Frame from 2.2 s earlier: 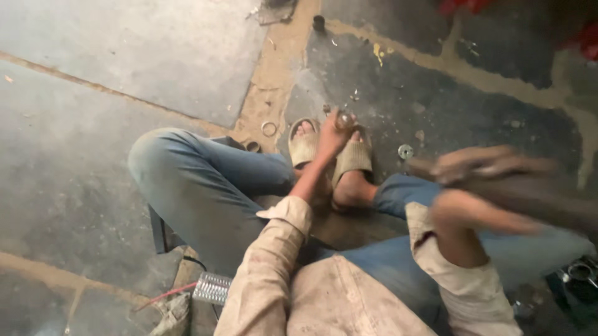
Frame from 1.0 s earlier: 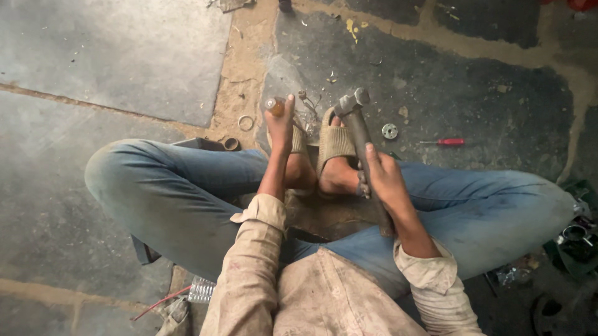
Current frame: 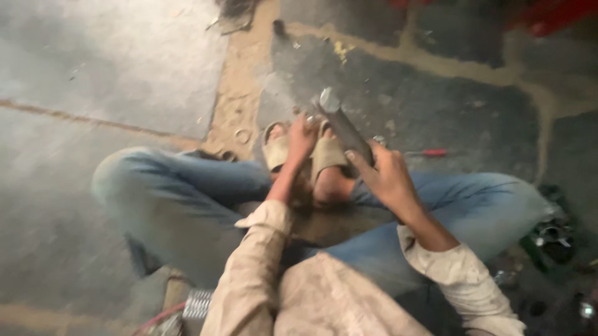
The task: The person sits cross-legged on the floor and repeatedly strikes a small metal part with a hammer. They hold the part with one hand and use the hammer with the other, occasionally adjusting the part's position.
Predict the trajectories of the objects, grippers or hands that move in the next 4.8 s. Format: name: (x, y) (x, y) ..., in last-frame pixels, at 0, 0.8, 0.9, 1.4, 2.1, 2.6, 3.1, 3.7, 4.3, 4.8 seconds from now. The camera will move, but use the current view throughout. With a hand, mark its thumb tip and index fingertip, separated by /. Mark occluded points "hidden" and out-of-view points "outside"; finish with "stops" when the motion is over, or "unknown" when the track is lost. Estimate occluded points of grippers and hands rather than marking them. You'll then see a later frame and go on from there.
steel-headed hammer with dark handle: (348, 133) (419, 142) (413, 141) (380, 135) (373, 117) (387, 110) (465, 107) (361, 147) (354, 150) (350, 151)
amber-handled screwdriver: (309, 120) (300, 122) (301, 123) (307, 125) (315, 124) (310, 122) (316, 125) (272, 117) (266, 123) (294, 124)
left hand: (322, 118)/(314, 108) (314, 118)/(306, 123) (313, 117)/(305, 120) (318, 118)/(312, 121) (324, 122)/(314, 113) (323, 118)/(314, 113) (321, 120)/(315, 117) (285, 110)/(284, 116) (277, 113)/(277, 119) (305, 117)/(302, 121)
right hand: (351, 156)/(363, 150) (423, 165)/(389, 165) (418, 164)/(386, 165) (380, 158)/(373, 150) (372, 145)/(377, 147) (390, 147)/(384, 151) (417, 161)/(413, 158) (361, 157)/(360, 171) (355, 159)/(352, 174) (348, 161)/(350, 173)

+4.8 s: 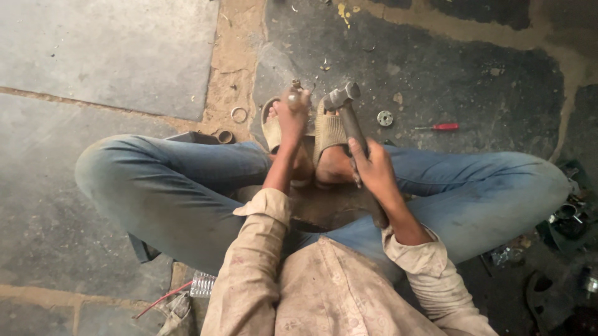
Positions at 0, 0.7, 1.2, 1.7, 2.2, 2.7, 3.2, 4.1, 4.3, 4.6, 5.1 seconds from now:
steel-headed hammer with dark handle: (354, 129) (386, 110) (379, 109) (383, 106) (379, 124) (371, 126) (566, 126) (398, 98) (528, 173) (412, 87) (373, 112)
amber-handled screwdriver: (293, 100) (317, 100) (331, 110) (321, 103) (295, 96) (299, 99) (320, 100) (335, 107) (322, 100) (325, 102) (311, 97)
left hand: (306, 92)/(303, 97) (327, 103)/(317, 93) (334, 107)/(319, 91) (323, 101)/(317, 88) (305, 87)/(297, 88) (311, 91)/(303, 88) (327, 96)/(319, 95) (340, 106)/(333, 94) (331, 97)/(324, 92) (333, 96)/(324, 85) (320, 90)/(312, 93)
right hand: (352, 140)/(355, 152) (387, 133)/(395, 142) (379, 134)/(392, 147) (372, 127)/(373, 141) (387, 132)/(375, 153) (378, 140)/(371, 158) (533, 151)/(500, 101) (408, 130)/(407, 137) (448, 161)/(422, 154) (409, 133)/(408, 153) (370, 133)/(370, 153)

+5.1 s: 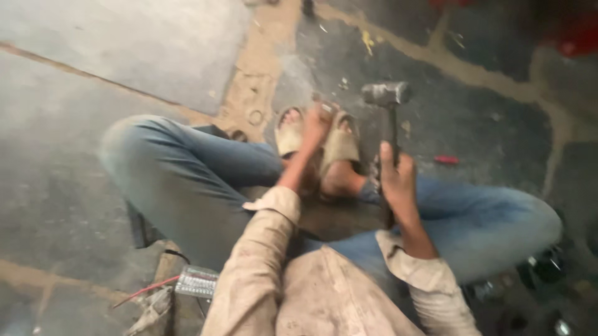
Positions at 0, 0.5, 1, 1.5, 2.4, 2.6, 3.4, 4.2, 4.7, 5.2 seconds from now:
steel-headed hammer with dark handle: (389, 133) (362, 156) (358, 157) (357, 157) (381, 139) (367, 142) (363, 149) (360, 149) (355, 146) (360, 164)
amber-handled screwdriver: (327, 110) (271, 112) (294, 110) (309, 111) (329, 116) (333, 116) (331, 119) (328, 118) stops
left hand: (337, 105)/(328, 107) (291, 100)/(289, 106) (309, 105)/(306, 111) (322, 109)/(315, 116) (340, 110)/(331, 106) (340, 115)/(333, 113) (339, 119)/(337, 111) (335, 117)/(334, 110) (331, 115)/(328, 111) (336, 113)/(328, 117)
right hand: (384, 151)/(379, 170) (367, 162)/(357, 182) (364, 162)/(354, 181) (362, 163)/(353, 182) (378, 156)/(373, 169) (364, 156)/(369, 164) (360, 162)/(358, 174) (357, 161)/(354, 172) (355, 160)/(351, 172) (359, 156)/(351, 167)

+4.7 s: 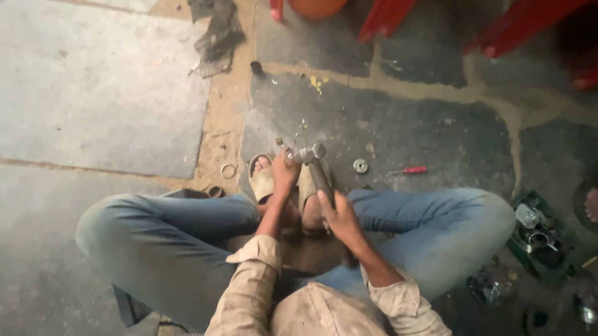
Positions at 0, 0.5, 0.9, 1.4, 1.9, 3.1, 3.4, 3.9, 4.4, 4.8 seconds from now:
steel-headed hammer with dark handle: (320, 180) (333, 194) (334, 211) (321, 203) stops
left hand: (297, 156)/(294, 153) (300, 154)/(294, 158) (306, 157)/(299, 160) (300, 153)/(293, 158) (302, 153)/(294, 152) (293, 152)/(289, 157) (292, 152)/(287, 157) (290, 152)/(286, 157) (292, 149)/(286, 153) (289, 147)/(284, 153)
right hand: (322, 194)/(323, 204) (330, 188)/(327, 199) (327, 197)/(332, 198) (321, 192)/(321, 192) (325, 190)/(321, 189) (298, 206)/(293, 194) (297, 210)/(293, 200) (295, 217)/(293, 208) (293, 221)/(293, 212) (291, 223)/(293, 214)

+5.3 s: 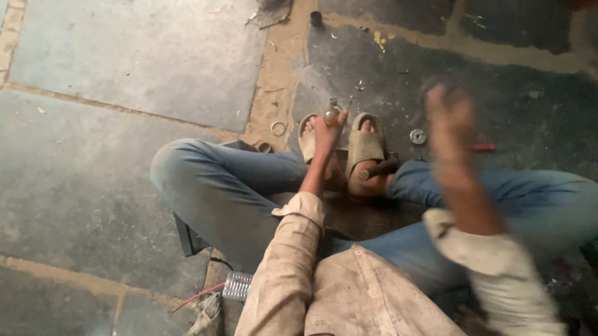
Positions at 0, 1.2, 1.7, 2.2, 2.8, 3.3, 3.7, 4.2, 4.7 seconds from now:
steel-headed hammer with dark handle: (379, 169) (414, 122) (498, 151) (558, 174) (435, 140) (395, 126) (458, 90) (515, 90) outside
amber-handled screwdriver: (331, 118) (331, 121) (329, 119) (333, 121) (334, 121) (345, 121) (349, 116) (353, 116) (356, 120)
left hand: (346, 110)/(339, 117) (348, 116)/(341, 123) (346, 116)/(340, 121) (349, 116)/(342, 120) (349, 116)/(343, 122) (355, 116)/(349, 120) (359, 112)/(355, 116) (362, 114)/(359, 113) (367, 116)/(363, 111)
right hand: (429, 110)/(432, 99) (398, 158)/(397, 162) (441, 165)/(445, 162) (466, 164)/(471, 171) (406, 166)/(415, 171) (390, 155)/(403, 145) (435, 143)/(445, 128) (476, 147)/(466, 148) (437, 163)/(437, 162)

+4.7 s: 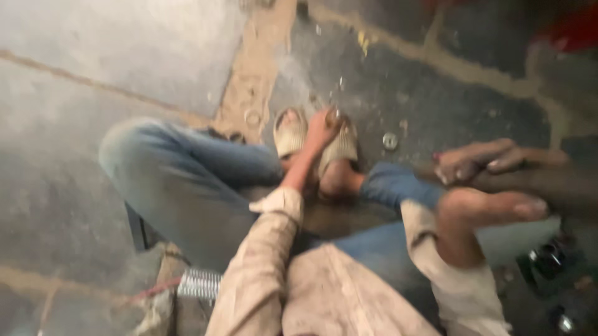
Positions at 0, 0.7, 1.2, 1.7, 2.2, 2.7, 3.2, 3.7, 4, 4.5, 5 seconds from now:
steel-headed hammer with dark handle: (551, 185) (385, 144) (374, 154) (366, 156) (368, 146) (370, 135) (375, 131) (391, 132) (406, 140) (379, 149) (373, 151)
amber-handled screwdriver: (334, 118) (278, 105) (275, 110) (295, 109) (319, 113) (328, 113) (334, 119) (333, 119) (311, 108) (315, 113) (318, 114)
left hand: (345, 115)/(341, 109) (296, 95)/(295, 101) (286, 100)/(287, 106) (310, 104)/(306, 116) (330, 111)/(323, 118) (335, 114)/(331, 112) (343, 114)/(338, 106) (343, 114)/(335, 108) (326, 106)/(320, 111) (328, 111)/(321, 118) (331, 110)/(325, 109)
right hand: (413, 167)/(412, 166) (383, 162)/(377, 180) (373, 171)/(369, 190) (366, 175)/(365, 193) (367, 167)/(369, 180) (373, 153)/(386, 160) (366, 155)/(376, 165) (382, 156)/(384, 171) (404, 164)/(398, 183) (380, 173)/(378, 189) (374, 175)/(374, 187)

